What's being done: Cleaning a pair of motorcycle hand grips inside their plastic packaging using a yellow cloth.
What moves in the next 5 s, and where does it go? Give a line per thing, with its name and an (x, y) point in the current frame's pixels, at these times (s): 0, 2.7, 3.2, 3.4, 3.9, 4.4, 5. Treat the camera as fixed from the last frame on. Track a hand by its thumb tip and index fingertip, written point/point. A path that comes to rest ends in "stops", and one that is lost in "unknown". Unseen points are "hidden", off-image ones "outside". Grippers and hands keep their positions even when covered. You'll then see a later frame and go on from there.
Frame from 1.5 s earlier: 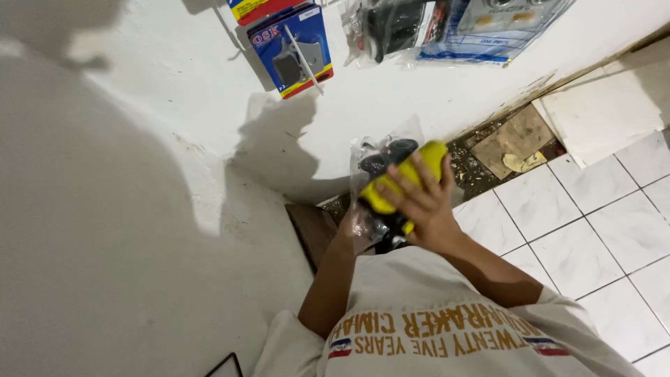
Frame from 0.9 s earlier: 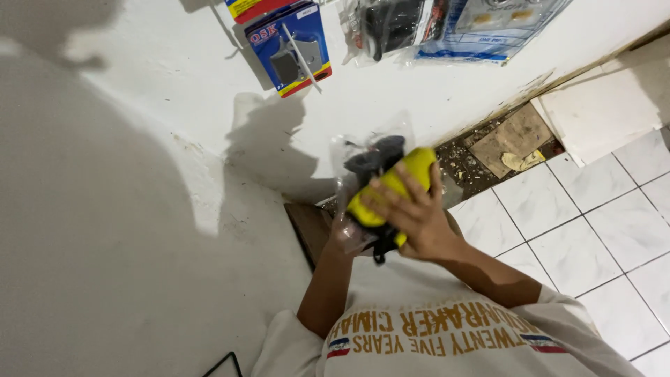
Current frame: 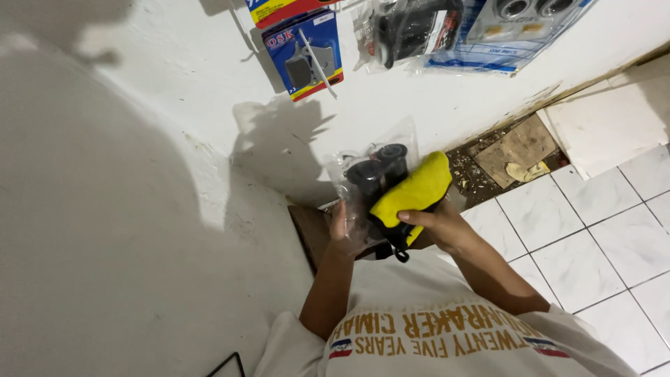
black hand grips in clear plastic bag: (373, 188) (382, 152) (395, 151) (400, 156) (404, 185) (380, 211) (376, 205)
yellow and black cloth: (410, 199) (426, 144) (441, 147) (444, 154) (449, 177) (422, 202) (404, 220)
right hand: (402, 216)/(405, 184) (412, 157)/(410, 140) (425, 158)/(421, 147) (428, 167)/(426, 150) (432, 189)/(429, 173) (404, 219)/(514, 191) (396, 243)/(379, 231)

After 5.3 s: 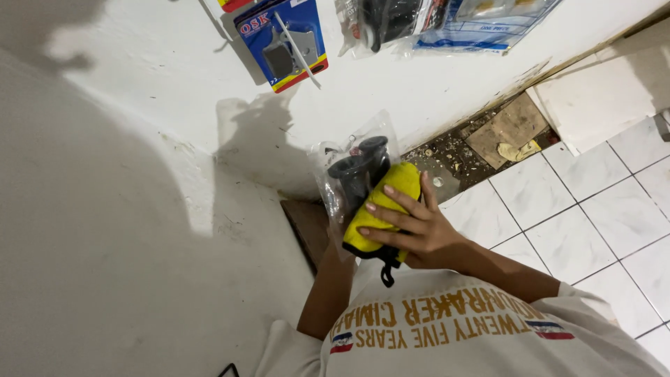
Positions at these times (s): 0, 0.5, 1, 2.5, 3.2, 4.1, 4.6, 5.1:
black hand grips in clear plastic bag: (358, 186) (357, 187) (364, 182) (382, 181) stops
yellow and black cloth: (385, 214) (384, 223) (389, 210) (414, 194) (420, 176) (415, 199) (420, 205) (423, 200)
left hand: (335, 195)/(357, 178) (355, 192)/(366, 174) (345, 194)/(369, 179) (361, 183)/(386, 171) (366, 188)/(389, 176) (358, 194)/(378, 180) (375, 192)/(392, 184) (368, 190)/(386, 175)
right hand: (387, 236)/(366, 231) (378, 240)/(363, 234) (384, 229)/(368, 218) (415, 231)/(395, 198) (410, 215)/(402, 189) (416, 246)/(398, 216) (426, 249)/(408, 218) (420, 236)/(410, 212)

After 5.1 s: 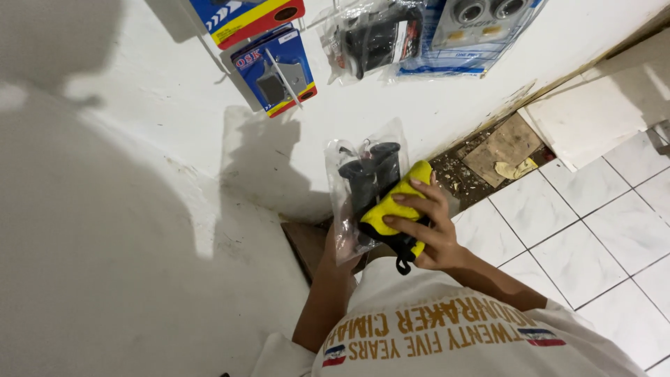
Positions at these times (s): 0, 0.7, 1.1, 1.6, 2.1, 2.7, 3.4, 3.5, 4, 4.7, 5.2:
black hand grips in clear plastic bag: (367, 193) (364, 191) (363, 196) (369, 199) (378, 201) (363, 192) (361, 190) (368, 194) (378, 200) stops
yellow and black cloth: (399, 208) (389, 219) (386, 224) (394, 212) (405, 200) (390, 210) (387, 225) (392, 210) (405, 209) (407, 194) (405, 193)
left hand: (353, 202)/(370, 189) (351, 211)/(367, 192) (350, 206)/(370, 192) (350, 213)/(368, 196) (358, 205)/(379, 195) (351, 206)/(373, 196) (353, 209)/(368, 196) (354, 206)/(373, 198) (358, 212)/(383, 196) (353, 209)/(376, 199) (375, 222)/(384, 202)
right hand: (397, 243)/(388, 220) (385, 250)/(373, 233) (377, 251)/(369, 238) (396, 258)/(380, 227) (402, 240)/(392, 211) (383, 245)/(377, 224) (379, 252)/(373, 241) (389, 248)/(377, 223) (399, 246)/(389, 218) (404, 240)/(394, 204) (406, 239)/(392, 208)

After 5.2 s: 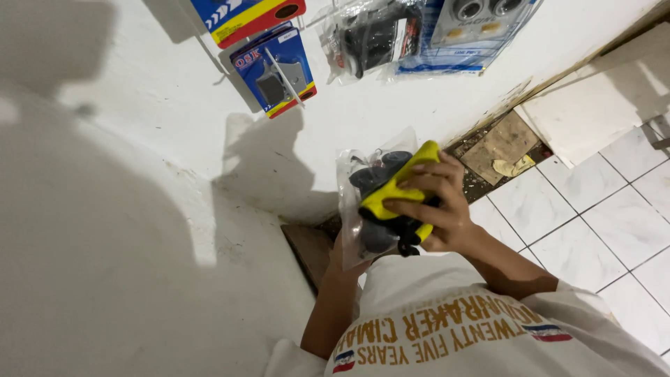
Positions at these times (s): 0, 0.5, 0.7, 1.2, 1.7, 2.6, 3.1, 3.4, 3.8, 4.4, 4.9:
black hand grips in clear plastic bag: (376, 200) (375, 202) (362, 196) (367, 199) (372, 199) (371, 198) (371, 199) (364, 200) (370, 199) (372, 197) (376, 200)
yellow and black cloth: (401, 191) (407, 189) (398, 211) (400, 207) (394, 204) (396, 206) (407, 194) (404, 193) (403, 193) (397, 194) (401, 190)
left hand: (373, 221)/(381, 200) (355, 221)/(372, 199) (358, 224)/(359, 197) (348, 215)/(362, 198) (349, 206)/(377, 199) (351, 213)/(367, 194) (347, 210)/(368, 195) (366, 221)/(374, 199) (386, 229)/(378, 202) (361, 211)/(373, 197) (364, 216)/(371, 199)
right hand: (404, 237)/(389, 206) (404, 223)/(396, 197) (406, 258)/(386, 225) (395, 245)/(388, 220) (392, 244)/(380, 214) (386, 233)/(381, 212) (392, 220)/(396, 202) (403, 228)/(393, 205) (406, 222)/(392, 197) (396, 230)/(383, 200) (390, 223)/(384, 199)

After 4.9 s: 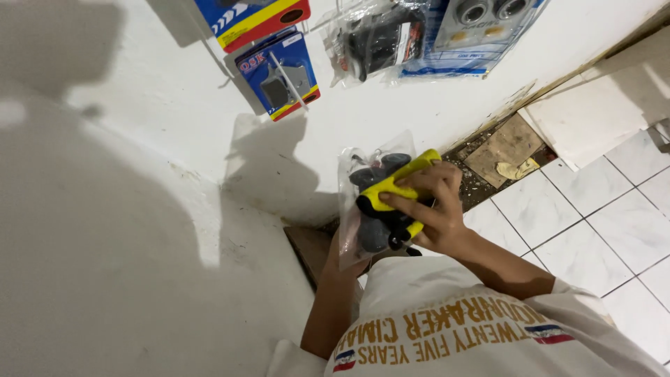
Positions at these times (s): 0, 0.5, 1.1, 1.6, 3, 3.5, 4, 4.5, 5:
black hand grips in clear plastic bag: (375, 202) (375, 205) (372, 208) (370, 206) (361, 199) (370, 197) (365, 203) (371, 203) (374, 203)
yellow and black cloth: (399, 193) (409, 194) (413, 197) (409, 198) (390, 226) (404, 323) (388, 206) (396, 192) (398, 196)
left hand: (363, 218)/(371, 201) (362, 217)/(377, 197) (354, 212)/(378, 202) (370, 231)/(374, 211) (351, 209)/(368, 198) (348, 210)/(371, 197) (349, 209)/(370, 199) (354, 212)/(370, 197) (359, 208)/(378, 200)
right hand: (387, 226)/(382, 201) (407, 233)/(391, 203) (407, 232)/(402, 204) (406, 231)/(399, 207) (396, 262)/(378, 242) outside/(490, 376) (380, 239)/(372, 216) (381, 233)/(377, 207) (381, 228)/(379, 205)

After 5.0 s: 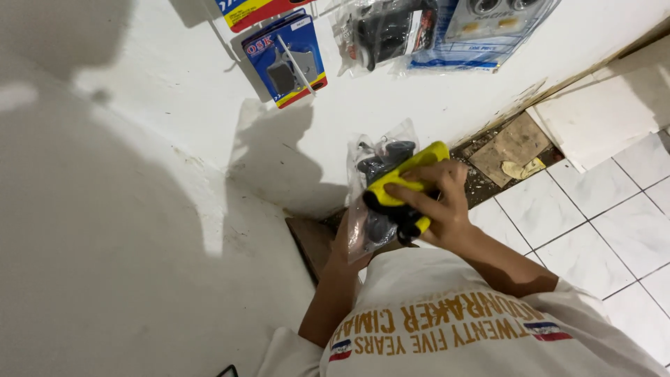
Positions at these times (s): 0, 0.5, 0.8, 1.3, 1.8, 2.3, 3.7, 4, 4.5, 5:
yellow and black cloth: (406, 185) (401, 191) (392, 218) (386, 224) (385, 216) (382, 220) (407, 188) (422, 174) (432, 173) (441, 170)
right hand: (387, 216)/(386, 193) (379, 222)/(380, 193) (377, 245)/(371, 225) (380, 253)/(369, 236) (376, 247)/(369, 220) (385, 251)/(366, 225) (385, 221)/(388, 189) (410, 189)/(413, 162) (404, 195)/(413, 166) (423, 185)/(430, 160)

